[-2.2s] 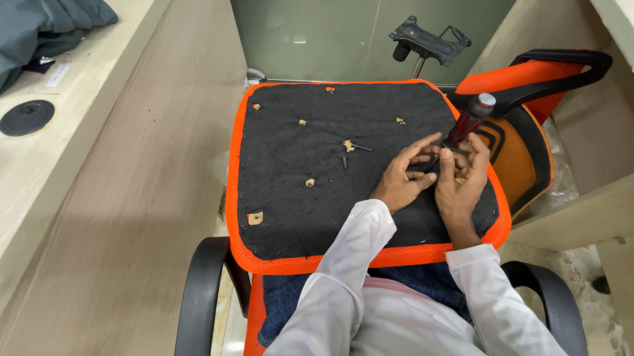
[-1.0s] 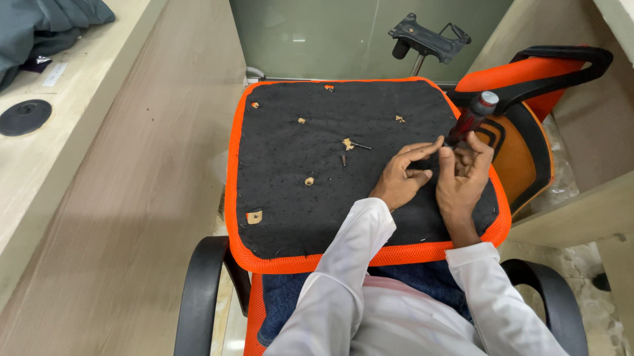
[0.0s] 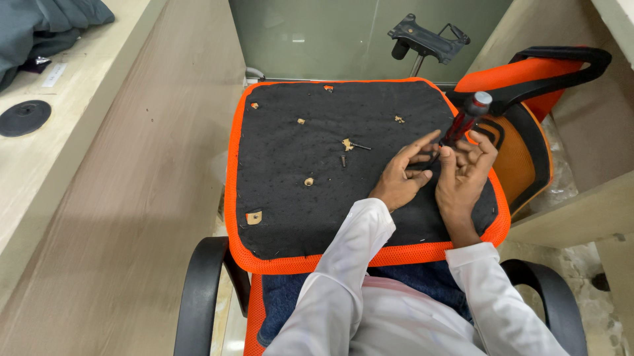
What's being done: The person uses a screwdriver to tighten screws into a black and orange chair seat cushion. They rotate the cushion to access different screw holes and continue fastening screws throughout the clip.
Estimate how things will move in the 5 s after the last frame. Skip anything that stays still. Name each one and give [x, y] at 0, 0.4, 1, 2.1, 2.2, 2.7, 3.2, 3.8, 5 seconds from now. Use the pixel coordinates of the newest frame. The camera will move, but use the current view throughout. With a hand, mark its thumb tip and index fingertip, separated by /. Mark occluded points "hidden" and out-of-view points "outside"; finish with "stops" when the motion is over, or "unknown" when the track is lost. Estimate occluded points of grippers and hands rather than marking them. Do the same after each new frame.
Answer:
red and black screwdriver: [463, 123] [468, 129] [469, 122] [463, 122] [461, 120] [457, 121] [467, 122] [475, 129] [472, 127]
left hand: [430, 176]/[436, 135] [429, 173]/[440, 143] [431, 179]/[440, 138] [434, 185]/[442, 132] [432, 183]/[441, 133] [432, 183]/[440, 132] [433, 183]/[445, 136] [432, 178]/[446, 145] [432, 183]/[436, 134]

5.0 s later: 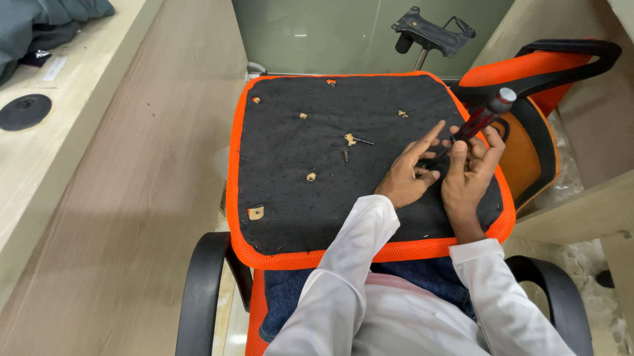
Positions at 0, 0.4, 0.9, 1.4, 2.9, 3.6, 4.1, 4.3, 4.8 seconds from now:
right hand: [456, 142]/[481, 125] [459, 140]/[485, 123] [454, 143]/[483, 126] [457, 143]/[484, 122] [442, 148]/[481, 122] [445, 143]/[472, 127] [445, 145]/[482, 125] [454, 142]/[484, 122] [457, 140]/[486, 120]

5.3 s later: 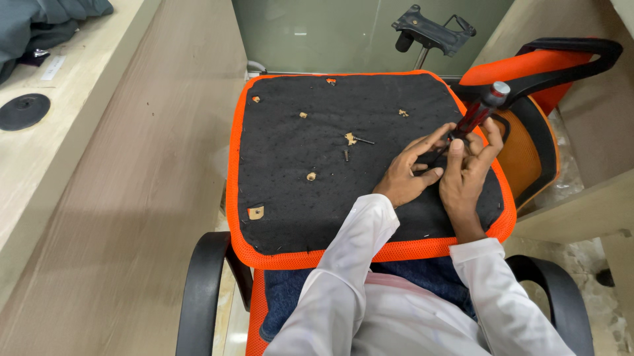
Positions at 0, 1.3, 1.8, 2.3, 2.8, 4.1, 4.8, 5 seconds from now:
left hand: [440, 177]/[447, 128] [453, 172]/[453, 136] [453, 171]/[449, 128] [449, 167]/[448, 131] [449, 164]/[448, 129] [446, 163]/[446, 133] [445, 161]/[447, 141] [444, 163]/[441, 130]
right hand: [454, 142]/[484, 122] [464, 137]/[486, 121] [453, 141]/[468, 126] [450, 143]/[479, 125] [449, 141]/[474, 128] [457, 140]/[474, 123] [447, 141]/[469, 132] [456, 141]/[476, 126]

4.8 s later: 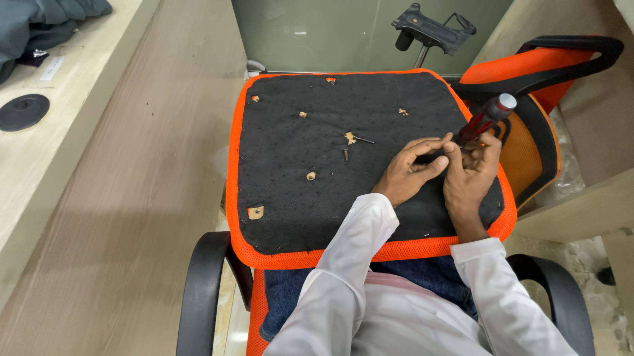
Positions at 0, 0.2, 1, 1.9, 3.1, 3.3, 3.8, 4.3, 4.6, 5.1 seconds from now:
left hand: [447, 160]/[448, 141] [445, 162]/[442, 129] [448, 161]/[450, 142] [445, 159]/[445, 138] [447, 161]/[441, 128] [445, 157]/[447, 140] [443, 157]/[445, 135] [444, 158]/[447, 137] [442, 152]/[446, 147] [442, 151]/[447, 145]

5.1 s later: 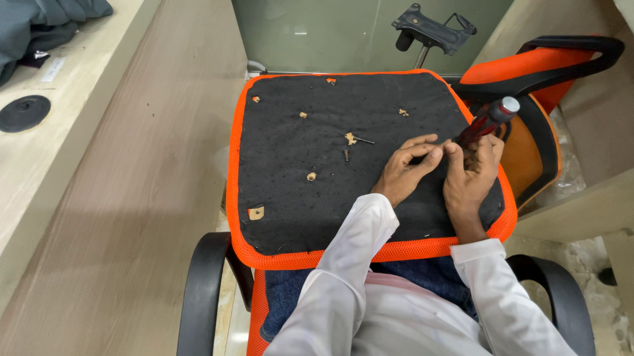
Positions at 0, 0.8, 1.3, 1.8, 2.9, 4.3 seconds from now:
left hand: [442, 151]/[447, 145] [442, 155]/[443, 132] [444, 154]/[445, 142] [442, 152]/[447, 142] [445, 156]/[448, 146] [445, 158]/[445, 129]
right hand: [448, 142]/[464, 134] [458, 140]/[482, 122] [454, 141]/[479, 123] [451, 142]/[478, 124] [448, 140]/[465, 133] [455, 142]/[476, 129]

